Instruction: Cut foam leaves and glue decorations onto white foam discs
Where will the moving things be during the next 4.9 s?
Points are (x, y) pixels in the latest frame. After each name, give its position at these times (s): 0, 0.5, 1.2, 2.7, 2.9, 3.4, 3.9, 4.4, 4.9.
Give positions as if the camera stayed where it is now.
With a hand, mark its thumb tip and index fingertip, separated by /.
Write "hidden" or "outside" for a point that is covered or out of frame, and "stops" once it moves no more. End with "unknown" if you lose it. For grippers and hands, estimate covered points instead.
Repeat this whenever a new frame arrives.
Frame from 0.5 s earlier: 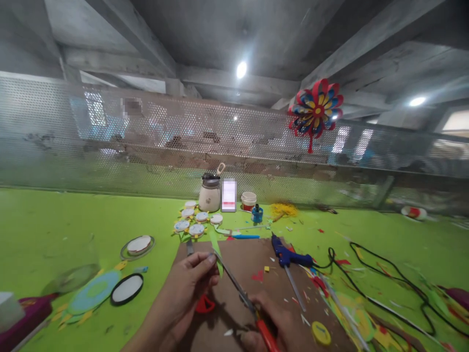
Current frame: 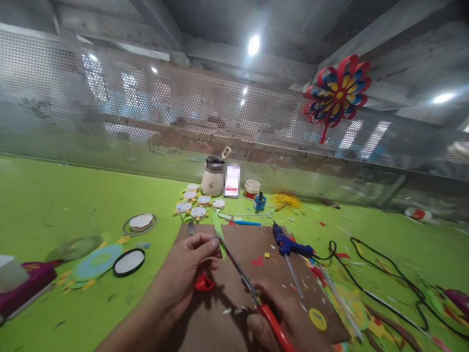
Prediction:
light green foam leaf: (220, 237) (221, 242) (220, 240) (222, 247) (221, 248) (219, 244) (219, 244) (219, 245) (217, 255)

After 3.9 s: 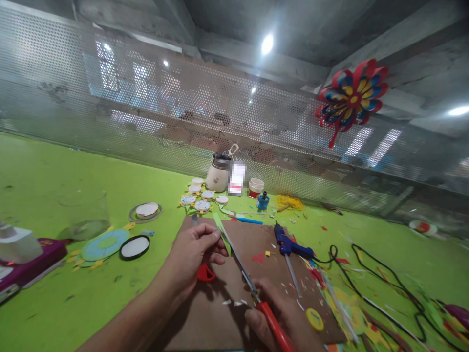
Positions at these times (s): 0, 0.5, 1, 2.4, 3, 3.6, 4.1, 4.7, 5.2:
scissors with red and yellow handles: (254, 293) (255, 293) (262, 290) (288, 301) (264, 259) (267, 262) stops
light green foam leaf: (224, 237) (223, 237) (222, 246) (204, 278) (228, 265) (246, 268) (249, 277) (249, 272) (248, 272)
left hand: (224, 233)/(220, 239) (224, 234)/(221, 239) (227, 235)/(221, 241) (215, 264)/(214, 262) (233, 248)/(222, 249) (244, 255)/(239, 257) (248, 265)/(247, 267) (249, 260)/(248, 263) (246, 261)/(242, 263)
right hand: (243, 314)/(242, 294) (243, 308)/(242, 301) (260, 299)/(248, 305) (288, 332)/(278, 320) (269, 272)/(269, 261) (250, 270)/(241, 283) (256, 286)/(240, 294) (256, 291)/(239, 289) (254, 295)/(241, 292)

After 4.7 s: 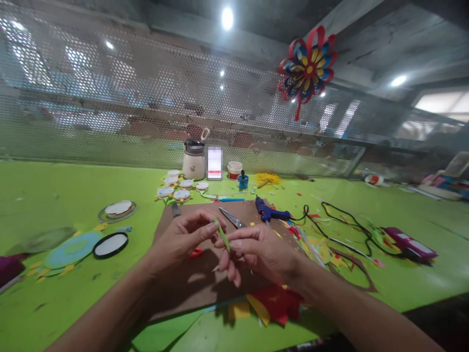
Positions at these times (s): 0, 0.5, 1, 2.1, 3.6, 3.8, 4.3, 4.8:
light green foam leaf: (223, 236) (222, 236) (223, 239) (232, 245) (232, 237) (230, 239) (228, 236) (228, 242)
left hand: (222, 225)/(222, 229) (219, 227)/(217, 231) (222, 228)/(219, 232) (223, 258)/(230, 257) (228, 253)/(229, 249) (230, 243)/(229, 248) (232, 239)/(224, 246) (234, 239)/(229, 245)
right hand: (229, 248)/(216, 252) (228, 251)/(218, 254) (225, 254)/(220, 258) (236, 249)/(241, 254) (234, 229)/(238, 229) (232, 233)/(236, 233) (240, 208)/(234, 228) (227, 230)/(231, 235)

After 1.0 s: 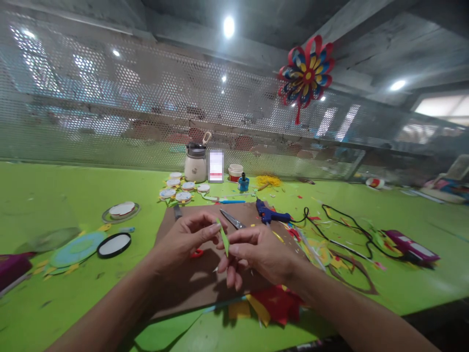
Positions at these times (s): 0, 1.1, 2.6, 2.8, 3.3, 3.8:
light green foam leaf: (224, 239) (232, 245) (233, 237) (231, 239) (228, 236) (229, 242)
left hand: (223, 227)/(220, 232) (224, 258)/(230, 256) (229, 253)/(230, 249) (231, 243)/(229, 248) (233, 239)/(225, 246) (235, 239)/(230, 245)
right hand: (226, 253)/(221, 257) (236, 249)/(242, 254) (234, 229)/(239, 229) (233, 233)/(236, 234) (241, 209)/(235, 229) (227, 231)/(232, 235)

